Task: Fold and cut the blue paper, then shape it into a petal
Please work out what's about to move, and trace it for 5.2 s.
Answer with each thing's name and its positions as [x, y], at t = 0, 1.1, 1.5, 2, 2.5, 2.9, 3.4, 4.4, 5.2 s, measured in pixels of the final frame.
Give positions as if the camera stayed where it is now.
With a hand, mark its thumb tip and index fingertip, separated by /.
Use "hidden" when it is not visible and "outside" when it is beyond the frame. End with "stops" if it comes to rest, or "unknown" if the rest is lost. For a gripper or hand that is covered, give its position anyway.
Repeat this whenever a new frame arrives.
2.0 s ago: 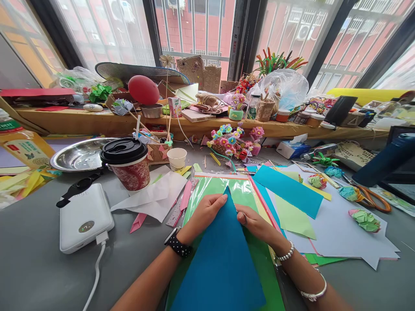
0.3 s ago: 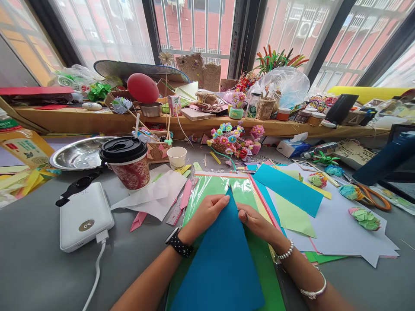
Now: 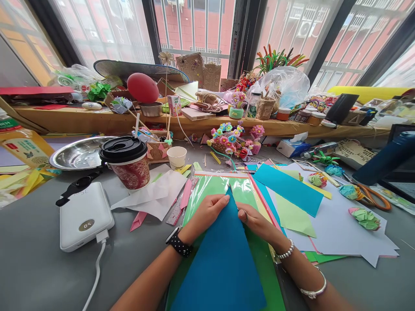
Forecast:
large pointed blue paper sheet: [222, 262] [220, 252] [217, 250] [214, 255] [215, 254] [216, 253] stops
small metal scissors: [239, 211] [241, 200] [238, 202] [239, 215] stops
left hand: [230, 196]/[220, 209] [225, 190]/[214, 202] [226, 193]/[212, 202] [227, 196]/[216, 205] [227, 196]/[217, 205] [227, 195]/[217, 204] [227, 195]/[217, 204] [228, 196]/[219, 206] [230, 196]/[219, 206]
right hand: [240, 212]/[232, 223] [230, 211]/[237, 216] [239, 206]/[241, 218] [238, 221]/[242, 228] [239, 220]/[236, 228] [240, 219]/[227, 229] [242, 219]/[231, 229] stops

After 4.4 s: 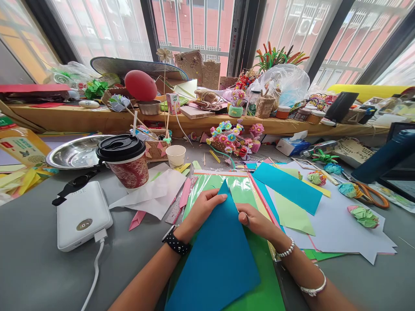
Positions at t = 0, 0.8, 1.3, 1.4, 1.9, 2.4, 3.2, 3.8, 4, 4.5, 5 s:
large pointed blue paper sheet: [218, 254] [218, 254] [218, 255] [217, 254] [219, 256] [219, 255] [220, 252] [220, 264] [220, 264] [220, 258] [219, 257]
small metal scissors: [239, 212] [239, 212] [239, 212] [239, 212] [240, 211] [240, 211] [249, 190] [254, 188] [254, 188] [253, 184] [242, 212]
left hand: [228, 195]/[218, 204] [229, 195]/[218, 205] [229, 196]/[218, 205] [229, 196]/[218, 206] [229, 196]/[220, 206] [230, 197]/[221, 207] [229, 195]/[219, 205] [239, 207]/[224, 214] [238, 206]/[223, 214] [233, 199]/[221, 210] [231, 197]/[218, 207]
right hand: [242, 215]/[230, 226] [242, 215]/[232, 226] [242, 213]/[233, 225] [241, 214]/[233, 225] [242, 212]/[235, 223] [242, 212]/[238, 222] [237, 199]/[235, 201] [240, 195]/[242, 199] [241, 195]/[243, 200] [246, 188]/[239, 203] [244, 214]/[236, 228]

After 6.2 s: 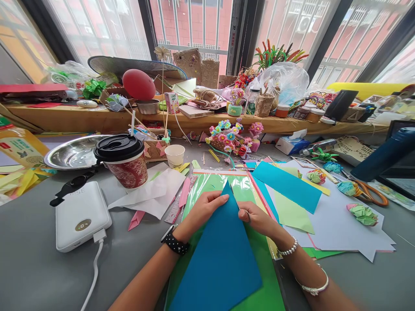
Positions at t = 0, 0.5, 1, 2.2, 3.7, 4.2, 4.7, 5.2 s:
large pointed blue paper sheet: [220, 255] [220, 256] [220, 254] [214, 247] stops

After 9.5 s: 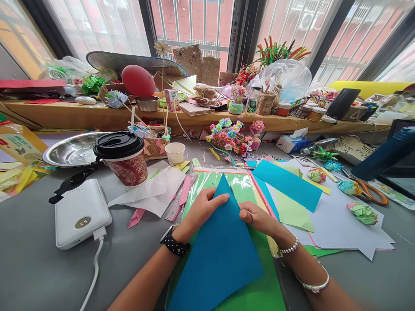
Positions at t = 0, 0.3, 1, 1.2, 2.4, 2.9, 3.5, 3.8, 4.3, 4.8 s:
large pointed blue paper sheet: [219, 250] [219, 250] [219, 250] [219, 250] [219, 251] [217, 240] [211, 235] stops
small metal scissors: [241, 209] [241, 209] [242, 209] [242, 209] [243, 208] [246, 198] [238, 201] [239, 209] stops
left hand: [230, 194]/[218, 204] [230, 194]/[219, 203] [231, 195]/[219, 204] [231, 195]/[221, 205] [233, 196]/[223, 206] [224, 188]/[215, 198] [225, 192]/[221, 196] [224, 191]/[221, 193] [223, 192]/[220, 196] [223, 192]/[220, 197]
right hand: [241, 212]/[242, 224] [240, 212]/[241, 224] [243, 212]/[244, 221] [243, 212]/[246, 220] [244, 210]/[240, 222] [231, 209]/[244, 214] [239, 209]/[246, 217] [238, 218]/[246, 221] [237, 221]/[250, 223] [236, 220]/[249, 221]

